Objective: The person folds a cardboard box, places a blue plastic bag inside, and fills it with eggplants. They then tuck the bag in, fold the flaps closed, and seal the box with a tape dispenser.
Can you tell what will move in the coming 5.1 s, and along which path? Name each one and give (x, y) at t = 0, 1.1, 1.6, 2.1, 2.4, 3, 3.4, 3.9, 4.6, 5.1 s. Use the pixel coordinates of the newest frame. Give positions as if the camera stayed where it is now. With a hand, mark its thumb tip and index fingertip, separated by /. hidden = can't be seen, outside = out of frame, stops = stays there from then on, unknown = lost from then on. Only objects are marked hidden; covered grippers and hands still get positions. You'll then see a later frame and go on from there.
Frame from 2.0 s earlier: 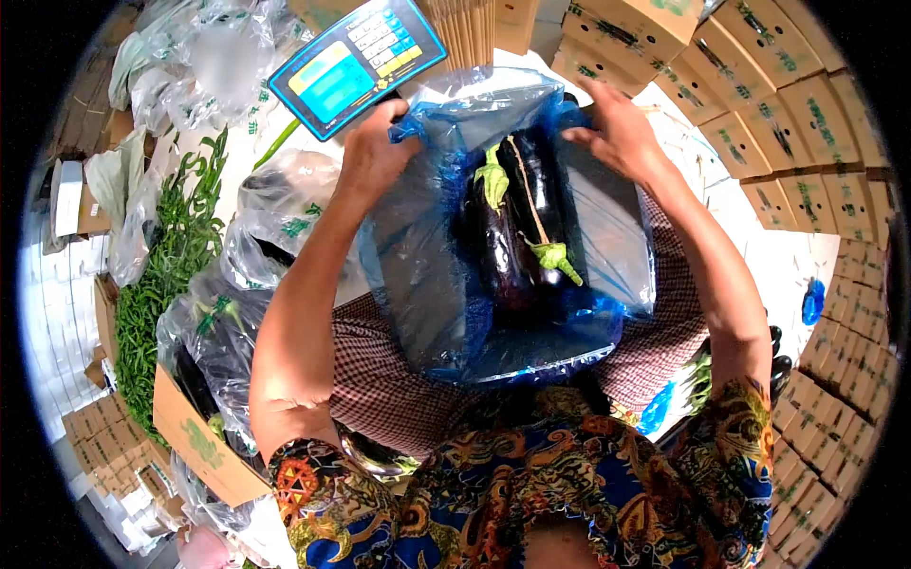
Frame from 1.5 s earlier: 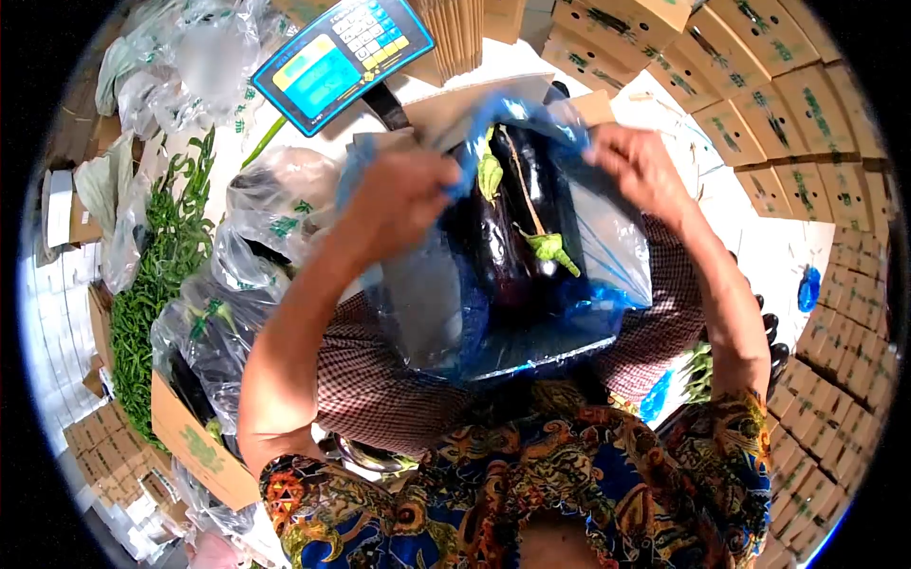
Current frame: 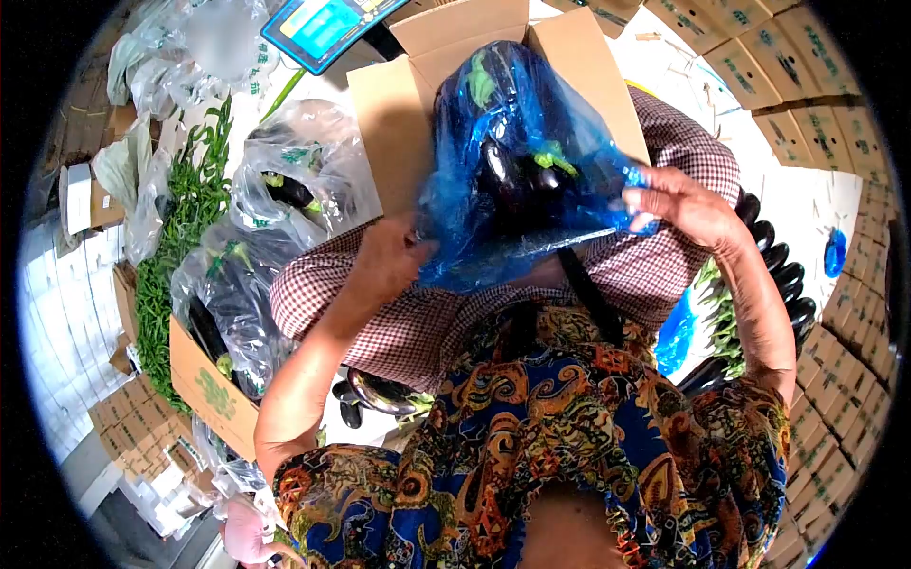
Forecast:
blue plastic bag: (515, 178) (539, 131) (542, 105) (517, 121) (511, 123) (511, 134) (502, 126) (478, 114) (515, 131) (520, 130)
left hand: (429, 253)/(422, 218) (494, 175)/(511, 169) (540, 117)/(563, 54) (458, 154)/(467, 142) (474, 179)/(476, 152) (488, 102)/(481, 86) (493, 197)/(497, 185) (579, 157)/(594, 146) (537, 121)/(541, 114) (524, 149)/(519, 140)
right hand: (623, 201)/(614, 198) (644, 140)/(605, 112) (548, 191)/(531, 186) (589, 143)/(560, 124) (570, 136)/(544, 120) (585, 167)/(560, 147) (550, 103)/(539, 86) (505, 122)/(491, 123) (514, 173)/(510, 167) (512, 87)/(502, 86)

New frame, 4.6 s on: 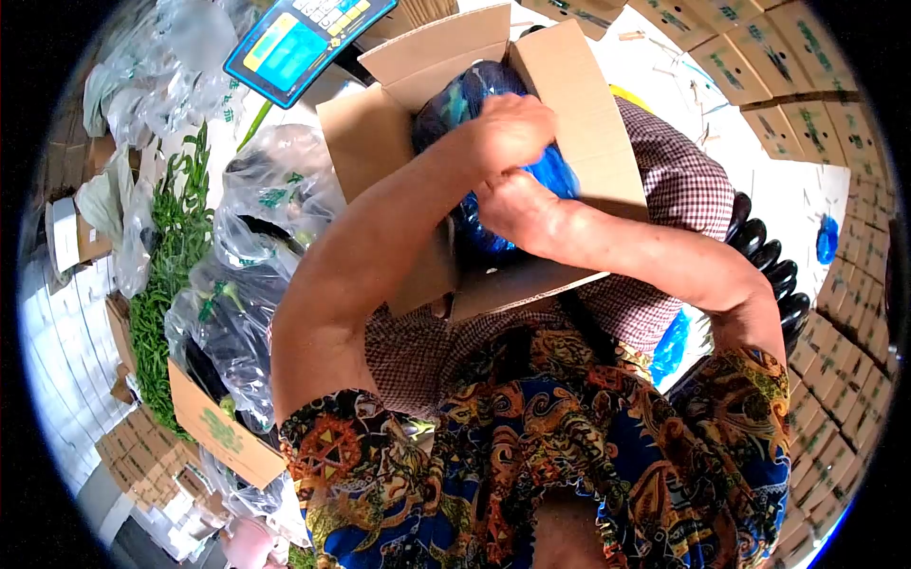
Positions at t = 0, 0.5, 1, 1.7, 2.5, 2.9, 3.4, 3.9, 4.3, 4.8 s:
cardboard box: (487, 164) (487, 164) (487, 164) (483, 165) (483, 169) (481, 168) (455, 169) (462, 132) (466, 131) (470, 129)
left hand: (521, 149)/(525, 138) (508, 183)/(504, 173) (486, 135)/(481, 136) (468, 141)/(467, 110) (491, 187)/(485, 126) (502, 204)/(481, 127) (348, 126)/(324, 103) (432, 43)/(379, 14) (476, 74)/(444, 25) (468, 58)/(442, 18)
right hand: (500, 206)/(495, 198) (493, 111)/(482, 110) (520, 156)/(502, 145) (508, 173)/(495, 151) (524, 227)/(516, 180) (574, 172)/(580, 145) (531, 267)/(510, 191) (497, 233)/(476, 156) (495, 236)/(486, 153) (523, 249)/(516, 174)

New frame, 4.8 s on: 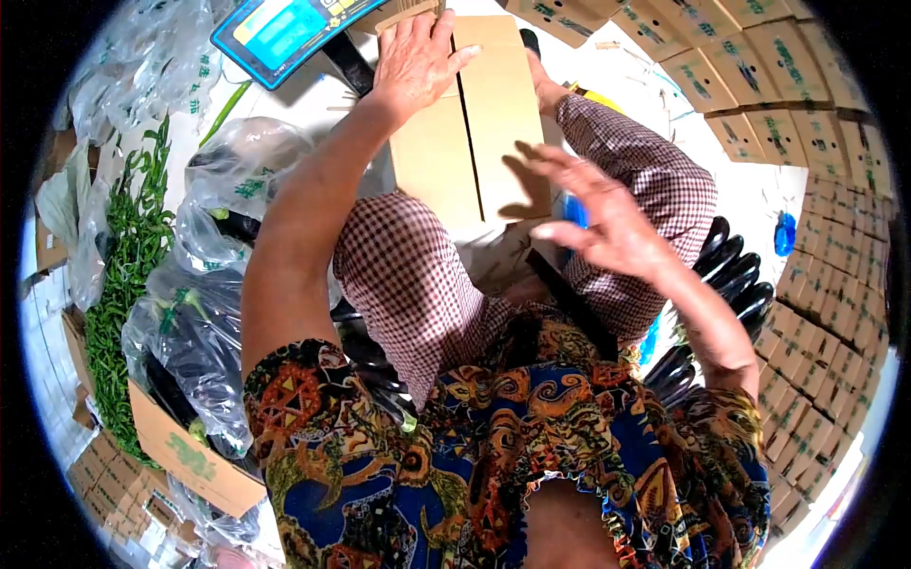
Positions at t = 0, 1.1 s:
cardboard box: (465, 124) (493, 107)
left hand: (474, 51)/(453, 10) (481, 31)/(473, 12)
right hand: (541, 239)/(533, 165) (598, 127)/(613, 111)

